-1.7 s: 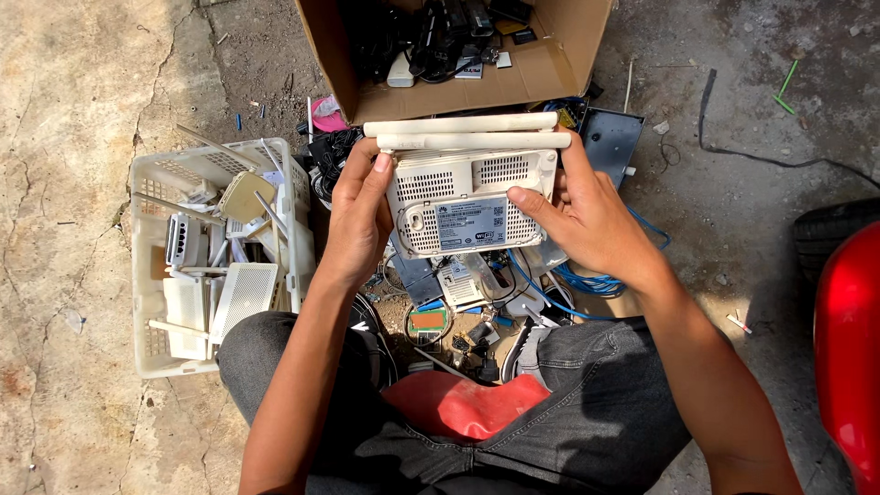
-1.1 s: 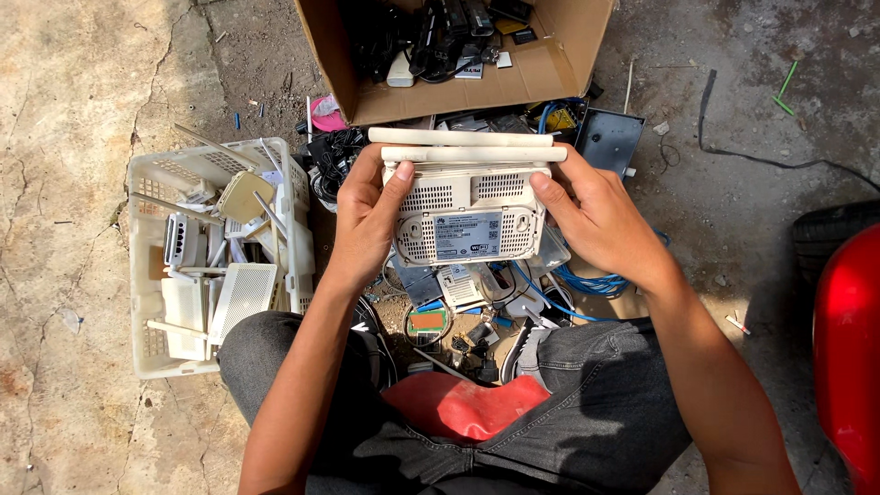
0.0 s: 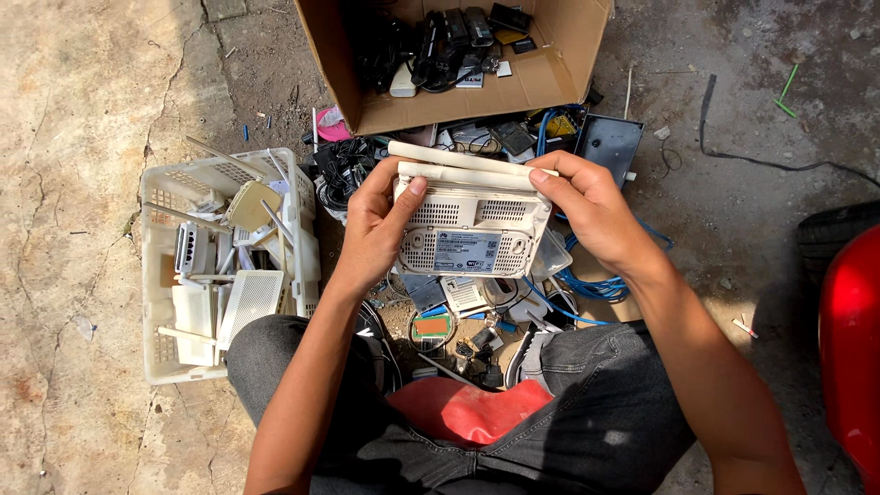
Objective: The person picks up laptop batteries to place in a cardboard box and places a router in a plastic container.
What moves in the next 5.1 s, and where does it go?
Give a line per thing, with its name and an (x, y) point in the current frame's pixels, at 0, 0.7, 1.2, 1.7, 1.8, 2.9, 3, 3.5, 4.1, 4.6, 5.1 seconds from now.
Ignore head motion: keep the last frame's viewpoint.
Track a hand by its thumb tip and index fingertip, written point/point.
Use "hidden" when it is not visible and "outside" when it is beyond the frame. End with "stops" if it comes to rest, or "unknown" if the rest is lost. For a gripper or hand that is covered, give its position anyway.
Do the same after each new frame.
cream router with two white antennas: (467, 227) (483, 236) (475, 235) (475, 238) (474, 238) (477, 243) (475, 245) (472, 242) (467, 260) (424, 242) (412, 212)
left hand: (419, 181)/(426, 159) (430, 181)/(434, 157) (433, 185)/(428, 154) (443, 187)/(402, 124) (441, 184)/(401, 123) (436, 183)/(425, 144) (434, 182)/(423, 142) (435, 184)/(419, 141) (446, 176)/(472, 176) (487, 191)/(489, 246) (413, 164)/(464, 193)
right hand: (536, 170)/(517, 171) (533, 171)/(511, 185) (529, 168)/(513, 171) (517, 185)/(502, 165) (516, 189)/(506, 159) (513, 202)/(497, 171) (510, 206)/(498, 164) (515, 196)/(499, 167) (520, 203)/(502, 150) (476, 234)/(481, 185) (468, 197)/(470, 196)

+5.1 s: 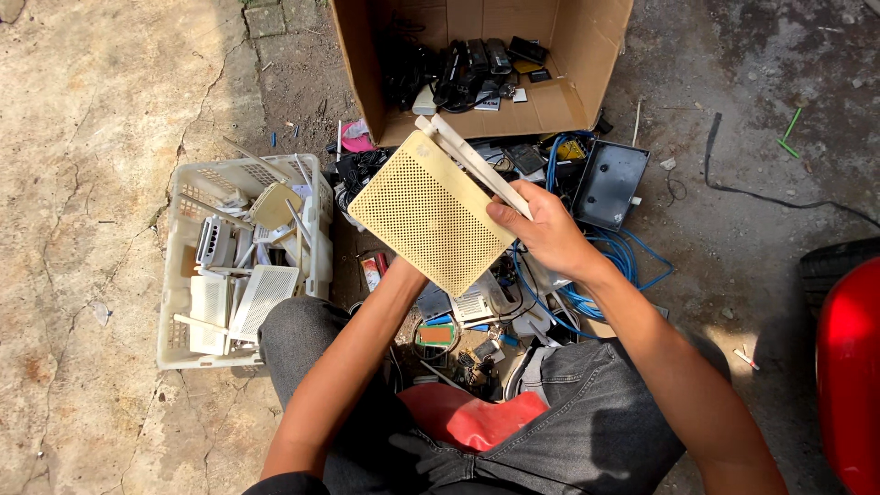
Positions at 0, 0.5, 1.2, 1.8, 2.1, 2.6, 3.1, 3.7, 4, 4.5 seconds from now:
cream router with two white antennas: (435, 214) (397, 203) (255, 259) (277, 262) (276, 269) (272, 265) (255, 251) (275, 260) stops
left hand: (436, 174)/(481, 204) (342, 195)/(345, 177) (220, 281)/(207, 272) (257, 283)/(228, 277) (252, 286)/(228, 288) (255, 277)/(246, 295) (288, 245)/(285, 242) (384, 224)/(389, 214) (440, 241)/(442, 229) (474, 262)/(479, 255)
right hand: (487, 204)/(488, 204) (433, 154)/(435, 152) (273, 249)/(279, 226) (280, 254)/(288, 222) (286, 258)/(284, 230) (293, 254)/(285, 243) (316, 240)/(308, 241) (400, 228)/(394, 228) (457, 238)/(449, 238) (517, 256)/(524, 263)

